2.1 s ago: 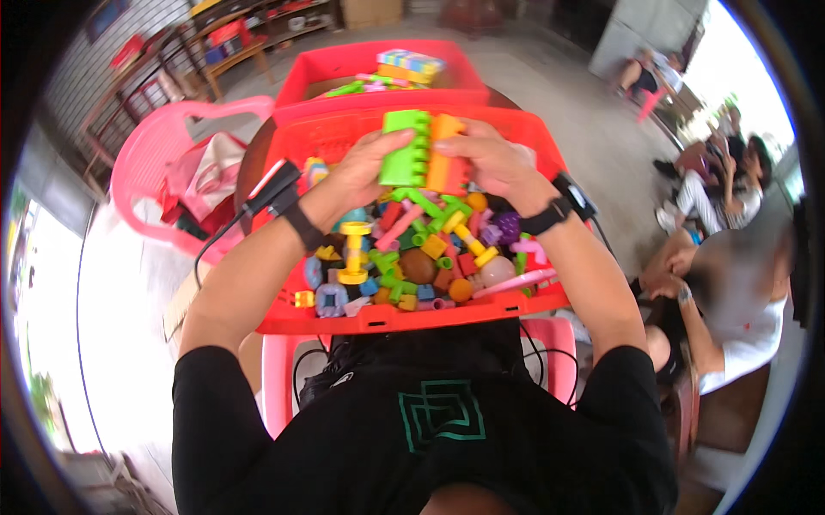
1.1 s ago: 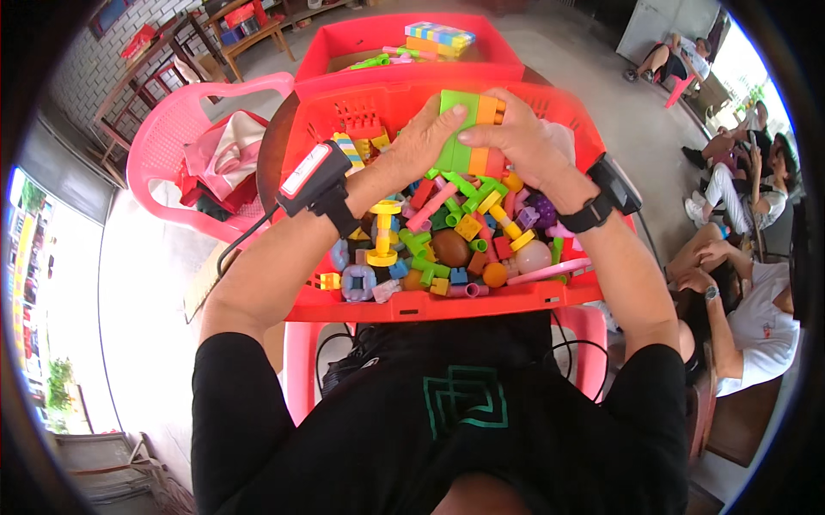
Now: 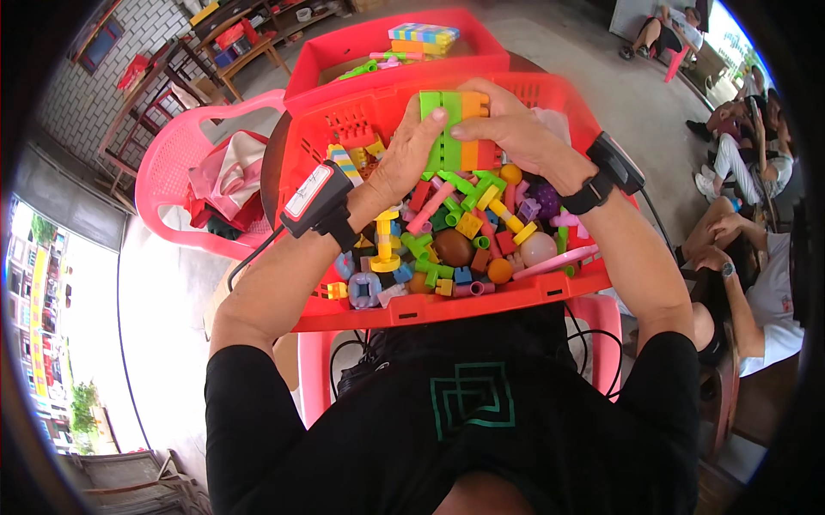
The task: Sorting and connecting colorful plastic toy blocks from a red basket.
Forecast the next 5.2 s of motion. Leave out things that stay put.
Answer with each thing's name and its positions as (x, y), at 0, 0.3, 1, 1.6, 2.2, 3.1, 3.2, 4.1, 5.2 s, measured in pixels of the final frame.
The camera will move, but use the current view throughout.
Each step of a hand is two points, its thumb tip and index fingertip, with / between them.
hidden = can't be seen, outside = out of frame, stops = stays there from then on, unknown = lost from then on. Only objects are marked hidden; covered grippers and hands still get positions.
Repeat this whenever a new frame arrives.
green block stack: (441, 129) (442, 131) (436, 120) (432, 124) (440, 125) (445, 131) (444, 123) (430, 111) (450, 121)
orange and red block stack: (477, 130) (477, 132) (480, 127) (470, 139) (475, 133) (479, 133) (479, 124) (506, 168) (501, 166)
left hand: (440, 106)/(445, 92) (449, 117)/(446, 100) (457, 152)/(453, 121) (452, 146)/(450, 120) (461, 137)/(470, 118) (466, 137)/(468, 121) (459, 120)/(467, 111) (431, 109)/(428, 95) (453, 128)/(449, 108)
right hand: (454, 130)/(444, 100) (452, 131)/(450, 103) (453, 112)/(451, 95) (448, 133)/(451, 115) (462, 128)/(452, 113) (460, 122)/(452, 111) (460, 113)/(454, 104) (486, 150)/(484, 127) (469, 140)/(456, 113)

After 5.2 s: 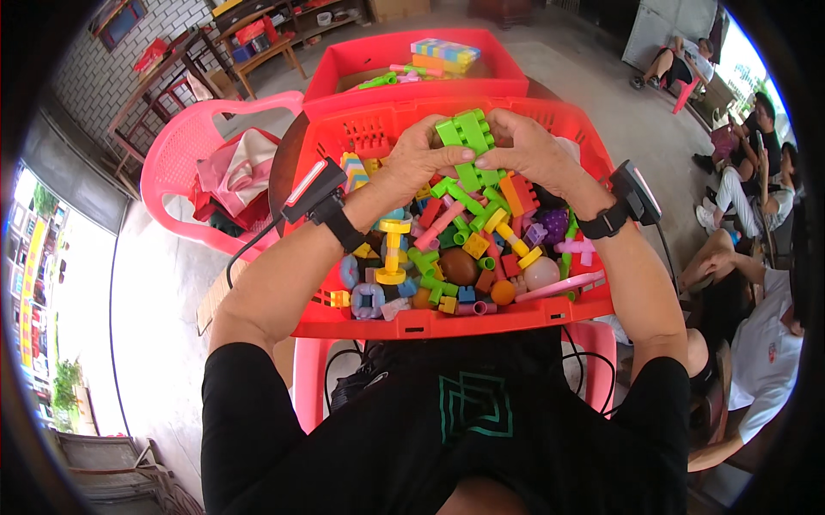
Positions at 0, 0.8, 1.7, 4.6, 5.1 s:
green block stack: (468, 142) (477, 120) (468, 123) (419, 182) (419, 182)
orange and red block stack: (517, 194) (517, 194) (517, 194) (502, 205) (502, 202)
left hand: (471, 150)/(467, 128) (455, 157)/(445, 76) (449, 148)/(444, 101) unknown
right hand: (484, 163)/(474, 135) (502, 158)/(490, 103) (493, 149)/(493, 104) (495, 190)/(489, 182) (494, 182)/(492, 177)

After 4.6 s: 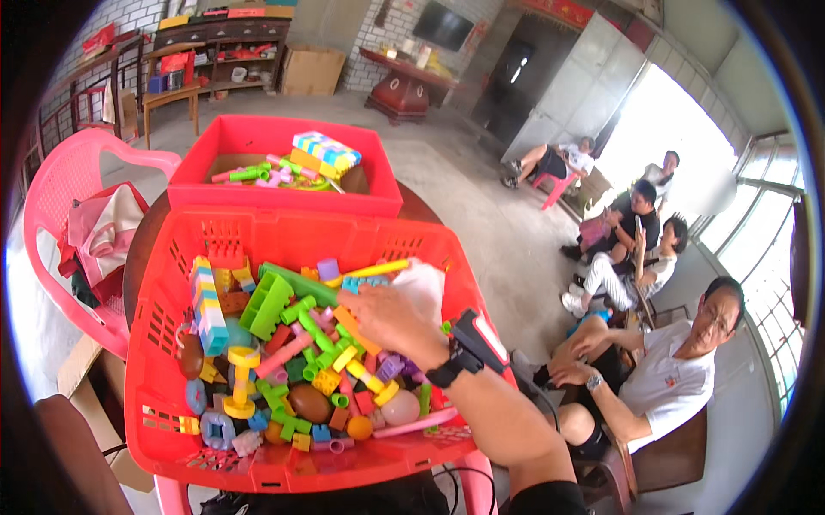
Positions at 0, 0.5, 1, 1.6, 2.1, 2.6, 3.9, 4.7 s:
orange and red block stack: (357, 328) (356, 324) (347, 322) (335, 258) (323, 273) (312, 276) (313, 284) (318, 290)
right hand: (350, 312)/(345, 301) (350, 302)/(348, 295) (357, 329)/(352, 311) (332, 262)/(332, 223) (328, 270)/(329, 236) (321, 280)/(321, 256) (326, 302)/(323, 274) (333, 325)/(323, 247)

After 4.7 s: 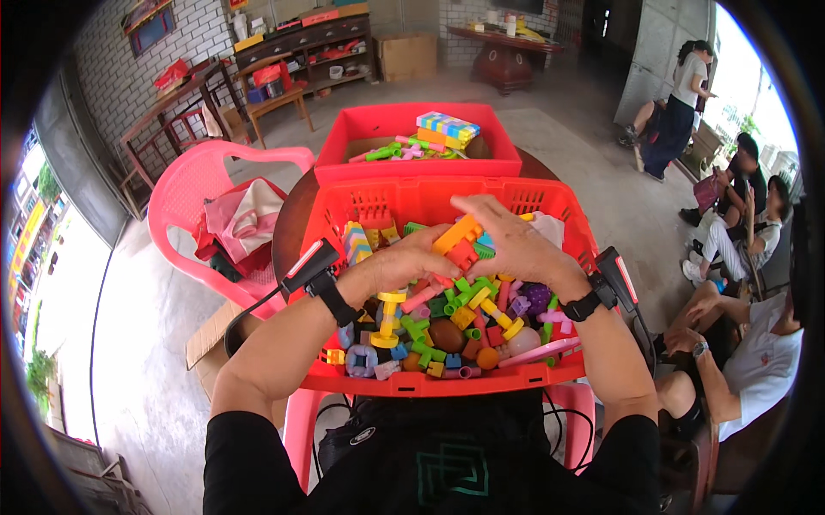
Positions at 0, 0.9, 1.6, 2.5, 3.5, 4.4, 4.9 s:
orange and red block stack: (459, 241) (460, 220) (453, 234) (445, 241) (422, 241) stops
left hand: (457, 271)/(467, 238) (449, 252)/(442, 195) (444, 255)/(447, 212) (437, 264)/(444, 219) (446, 246)/(441, 225) (436, 242)/(432, 221) (439, 269)/(438, 220)
right hand: (470, 269)/(461, 206) (478, 244)/(482, 199) (469, 254)/(467, 211) (460, 259)/(462, 225) (442, 231)/(444, 227) (435, 240)/(441, 217) (437, 241)/(445, 218)

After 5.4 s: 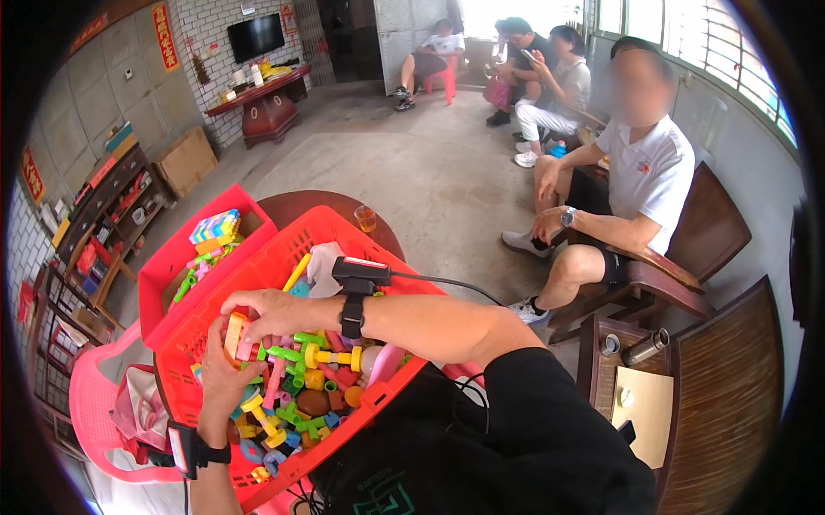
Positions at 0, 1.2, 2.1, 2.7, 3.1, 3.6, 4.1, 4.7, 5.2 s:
green block stack: hidden hidden (239, 366) (239, 366) (244, 348) (212, 327) (220, 334) (212, 340) (219, 336)
orange and red block stack: (240, 336) (247, 321) (239, 302) (226, 332) stops
blue and lavender block stack: (299, 290) (299, 290) (299, 290) (297, 295) (287, 290) (245, 292) (254, 304) (250, 307) (255, 311)
left hand: (259, 363)/(225, 316) (252, 346)/(228, 315) (241, 337)/(223, 311) (221, 332)/(197, 314) (254, 359)/(231, 338) (226, 328)/(217, 313) (235, 338)/(226, 309) (219, 342)/(222, 306) (228, 336)/(223, 303)
right hand: (249, 342)/(227, 314) (272, 332)/(240, 301) (256, 278)/(253, 272) (311, 293)/(301, 282) (299, 282)/(294, 276) (255, 301)/(249, 287) (259, 317)/(240, 297) (251, 317)/(236, 302) (256, 321)/(244, 306)

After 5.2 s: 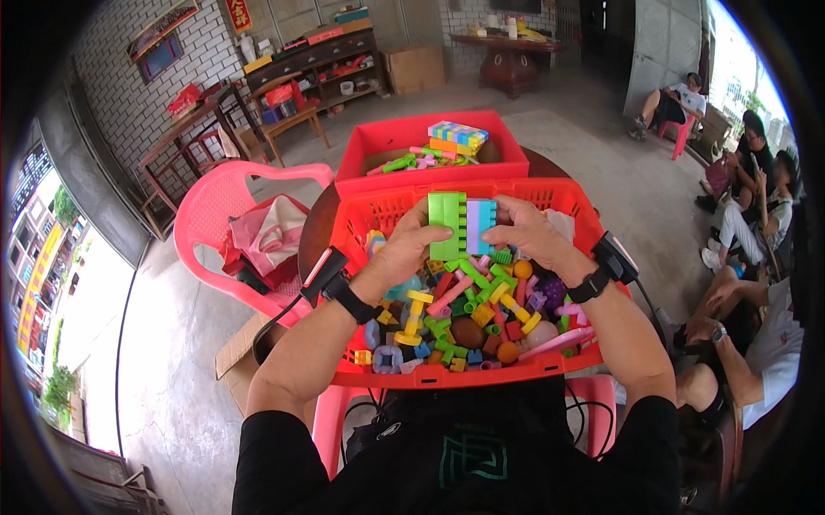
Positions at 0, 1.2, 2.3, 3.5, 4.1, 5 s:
green block stack: (447, 225) (424, 217) (376, 242) stops
orange and red block stack: (417, 225) (417, 225) hidden (435, 230) (433, 234) (449, 239)
blue and lavender block stack: (481, 227) (505, 228) (508, 239) (508, 239) (508, 239) hidden
green pipe connector: (458, 259) (458, 259) (458, 259) (458, 259) (458, 259) (480, 244)
left hand: (448, 230)/(456, 201) (437, 222)/(422, 197) (425, 246)/(444, 220) (436, 243)/(425, 214) (434, 245)/(422, 220) (474, 267)/(450, 267)
right hand: (484, 235)/(477, 216) (509, 231)/(508, 207) (544, 223)/(540, 208) (505, 242)/(496, 226) (490, 299)/(466, 268) (491, 257)/(481, 224)

